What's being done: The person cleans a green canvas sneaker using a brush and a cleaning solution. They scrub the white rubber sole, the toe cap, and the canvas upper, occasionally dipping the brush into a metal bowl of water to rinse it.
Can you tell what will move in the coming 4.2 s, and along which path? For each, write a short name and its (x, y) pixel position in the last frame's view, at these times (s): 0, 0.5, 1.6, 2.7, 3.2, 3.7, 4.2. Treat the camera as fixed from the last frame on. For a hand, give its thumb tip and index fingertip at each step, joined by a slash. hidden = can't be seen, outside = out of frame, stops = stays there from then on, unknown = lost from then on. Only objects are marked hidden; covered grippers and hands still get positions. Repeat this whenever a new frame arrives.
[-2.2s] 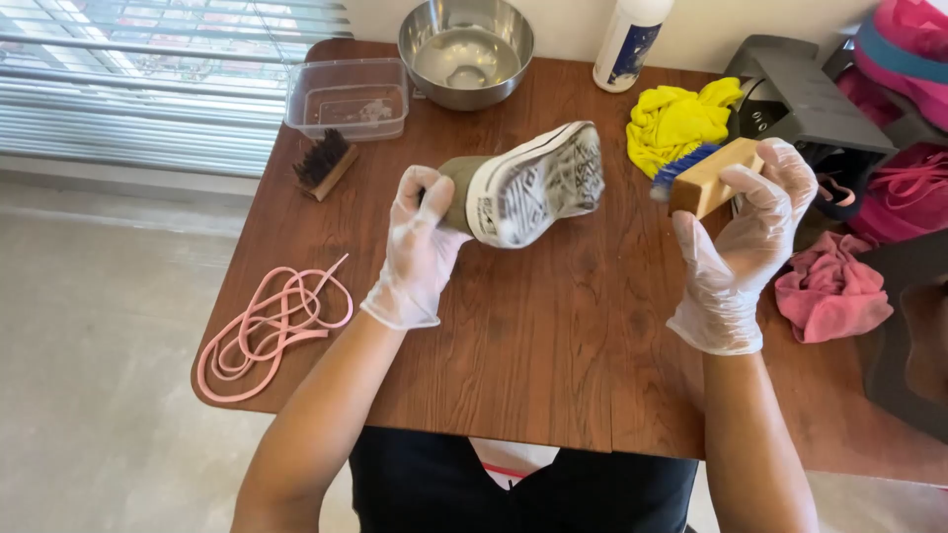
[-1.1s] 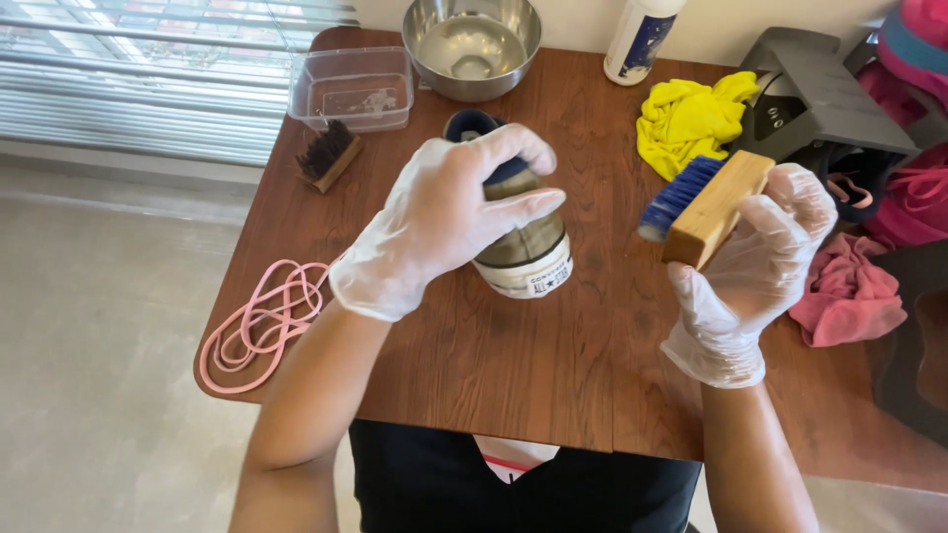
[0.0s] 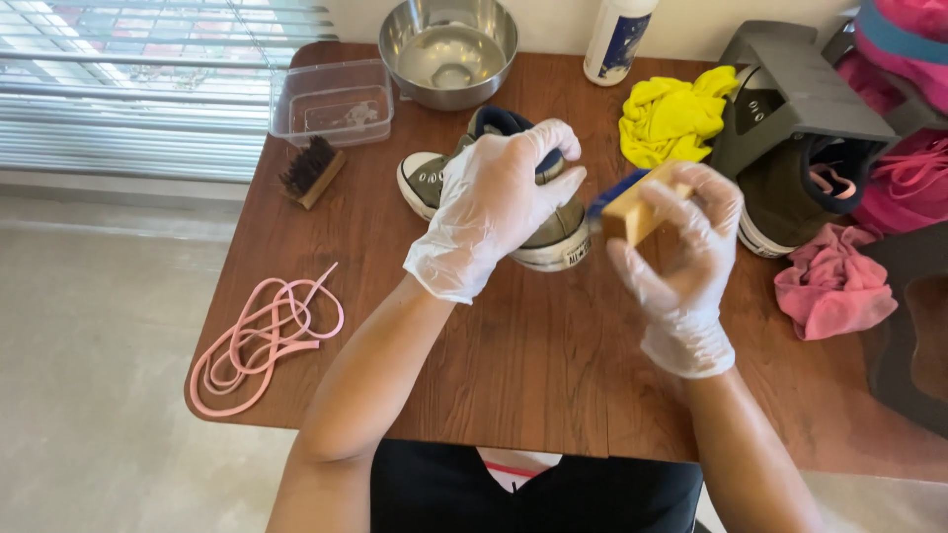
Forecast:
olive green canvas sneaker: (501, 190) (490, 184) (494, 174) (566, 212) (534, 230) (531, 229) (537, 214)
wooden brush with blue bristles: (640, 203) (596, 238) (551, 272) (670, 196) (610, 218) (574, 245) (547, 260)
left hand: (583, 179)/(570, 157) (581, 178)/(566, 160) (571, 167)/(568, 149) (513, 199)/(514, 192) (503, 227)/(479, 187) (495, 231)/(475, 226) (497, 224)/(475, 228)
right hand: (606, 249)/(645, 187) (562, 305)/(590, 243) (516, 314)/(518, 298) (647, 223)/(682, 172) (565, 248)/(594, 200) (526, 290)/(544, 245) (506, 306)/(518, 268)

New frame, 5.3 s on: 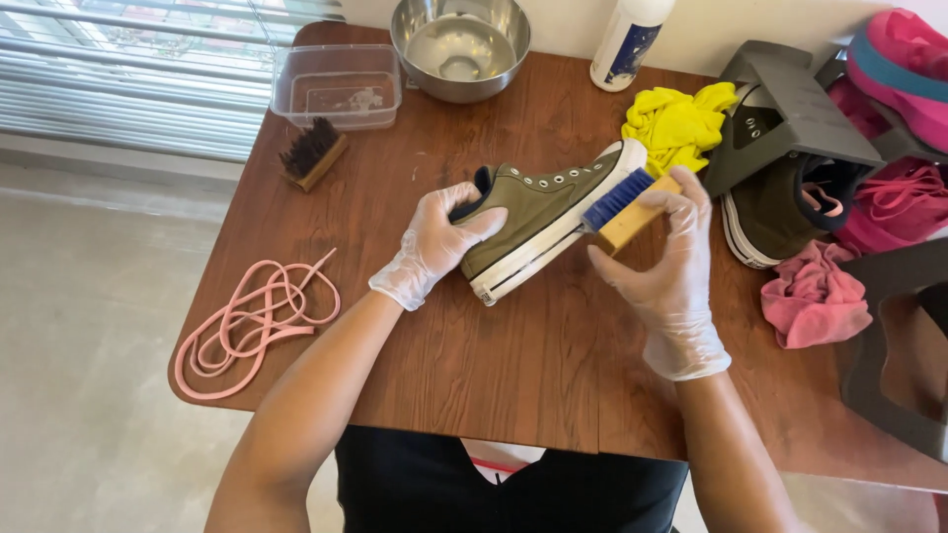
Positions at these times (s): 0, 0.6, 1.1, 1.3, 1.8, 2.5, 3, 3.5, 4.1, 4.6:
olive green canvas sneaker: (545, 215) (568, 216) (555, 221) (560, 220) (559, 217) (553, 211) (559, 207) (561, 212) (564, 221) (551, 217)
wooden brush with blue bristles: (633, 210) (527, 283) (600, 242) (551, 279) (564, 268) (594, 251) (545, 282) (606, 240) (613, 241) (613, 230)
left hand: (514, 217)/(494, 218) (529, 237)/(507, 230) (519, 229)/(497, 233) (519, 225)/(493, 233) (517, 219)/(495, 232) (507, 208)/(495, 220) (509, 212)/(498, 221) (528, 219)/(505, 230) (523, 242)/(497, 247) (502, 220)/(484, 231)
right hand: (588, 251)/(645, 203) (497, 358)/(540, 260) (557, 282)/(601, 221) (515, 326)/(544, 264) (521, 303)/(551, 248) (550, 286)/(589, 231) (510, 329)/(533, 278) (564, 270)/(598, 221) (571, 269)/(606, 218) (575, 258)/(608, 219)

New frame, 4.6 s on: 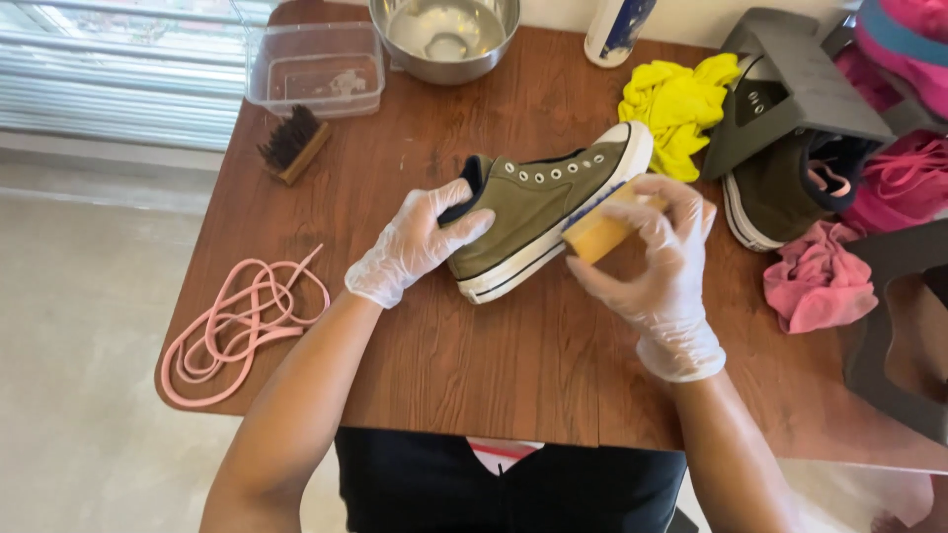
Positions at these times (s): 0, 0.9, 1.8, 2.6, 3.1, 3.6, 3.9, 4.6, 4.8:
olive green canvas sneaker: (544, 207) (523, 218) (548, 215) (543, 213) (549, 216) (550, 218) stops
wooden brush with blue bristles: (609, 221) (313, 28) (307, 52) outside outside outside outside outside (517, 0)
left hand: (492, 213)/(473, 224) (493, 224)/(472, 219) (501, 239)/(499, 204) (501, 227)/(463, 231) (499, 223)/(478, 228) (500, 225)/(480, 226) (502, 228)/(479, 231) (500, 222)/(474, 230) (500, 225)/(483, 230)
right hand: (570, 250)/(604, 209) (289, 51)/(295, 13) (280, 61)/(303, 48) outside outside outside outside outside outside

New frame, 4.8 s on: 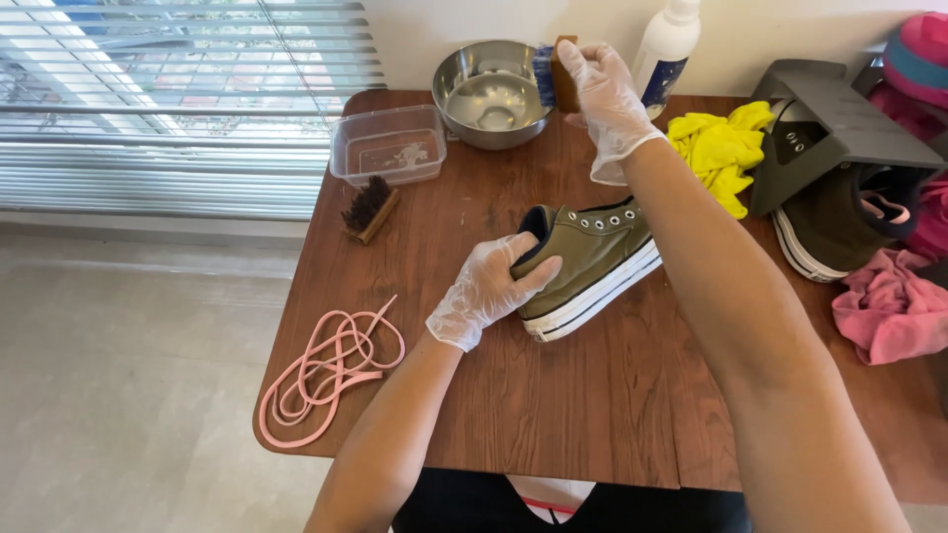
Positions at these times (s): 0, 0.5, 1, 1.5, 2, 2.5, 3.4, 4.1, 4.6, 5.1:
wooden brush with blue bristles: (557, 74) (565, 64) (657, 143) (707, 224) (691, 225) (674, 230) (710, 215) (721, 208) (640, 269) (588, 311)
right hand: (566, 41)/(568, 60) (580, 30)/(577, 50) (711, 132)/(683, 121) (688, 253)/(722, 206) (660, 251)/(702, 218) (639, 269)/(680, 225) (670, 254)/(729, 182) (675, 242)/(744, 178) (594, 318)/(644, 246) (558, 361)/(591, 301)

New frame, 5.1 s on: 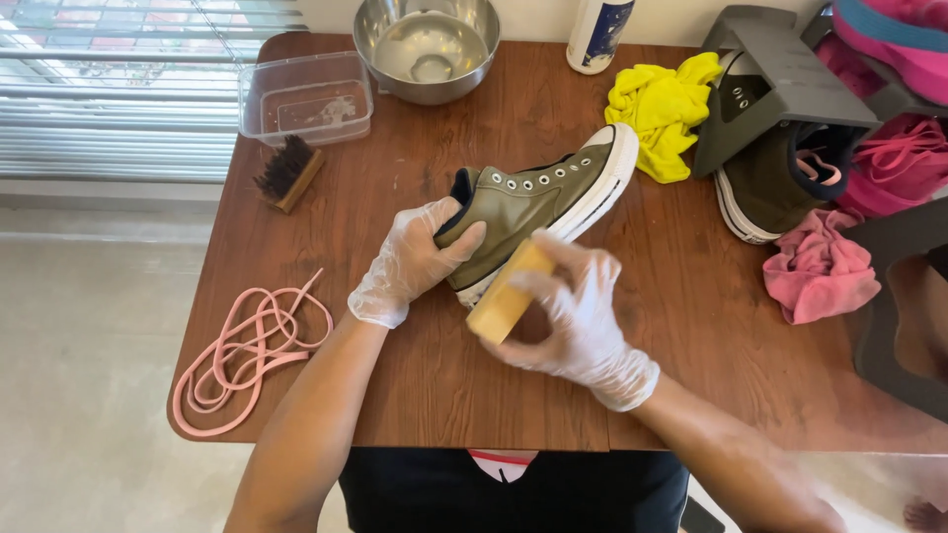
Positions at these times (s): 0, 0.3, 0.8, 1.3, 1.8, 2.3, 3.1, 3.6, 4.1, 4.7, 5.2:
wooden brush with blue bristles: (511, 290) (627, 202) (587, 230) (561, 252) (658, 174) (571, 243) (602, 223) (572, 244) (579, 238) (528, 280) (640, 185)
right hand: (483, 342)/(512, 280) (575, 227)/(647, 188) (528, 269)/(592, 212) (521, 308)/(566, 244) (609, 215)/(669, 170) (527, 293)/(581, 237) (543, 254)/(612, 214) (517, 277)/(571, 236) (526, 271)/(585, 233) (493, 333)/(533, 282) (593, 221)/(653, 189)

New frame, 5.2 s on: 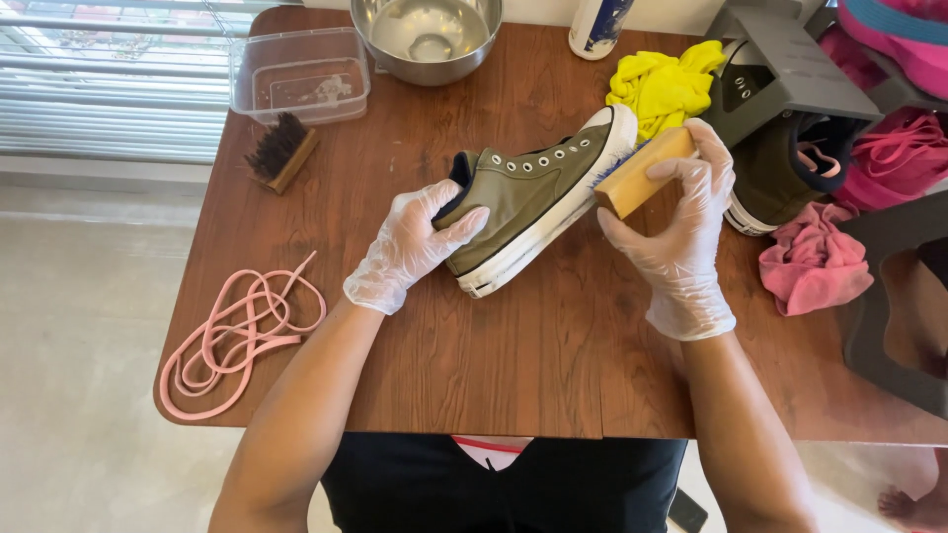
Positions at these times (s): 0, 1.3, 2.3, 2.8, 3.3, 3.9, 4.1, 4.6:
wooden brush with blue bristles: (644, 172) (560, 239) (494, 287) (552, 249) (545, 245) (543, 253) (464, 311) (653, 171)
left hand: (485, 218)/(468, 211) (495, 209)/(474, 212) (491, 218)/(468, 212) (498, 217)/(475, 218) (500, 211)/(478, 215) (501, 217)/(478, 215) (496, 219)/(473, 215) (478, 226)/(451, 223)
right hand: (595, 207)/(658, 175) (519, 291)/(580, 241) (456, 334)/(503, 295) (501, 288)/(557, 252) (492, 284)/(544, 234) (493, 284)/(534, 245) (441, 346)/(443, 315) (608, 199)/(663, 153)

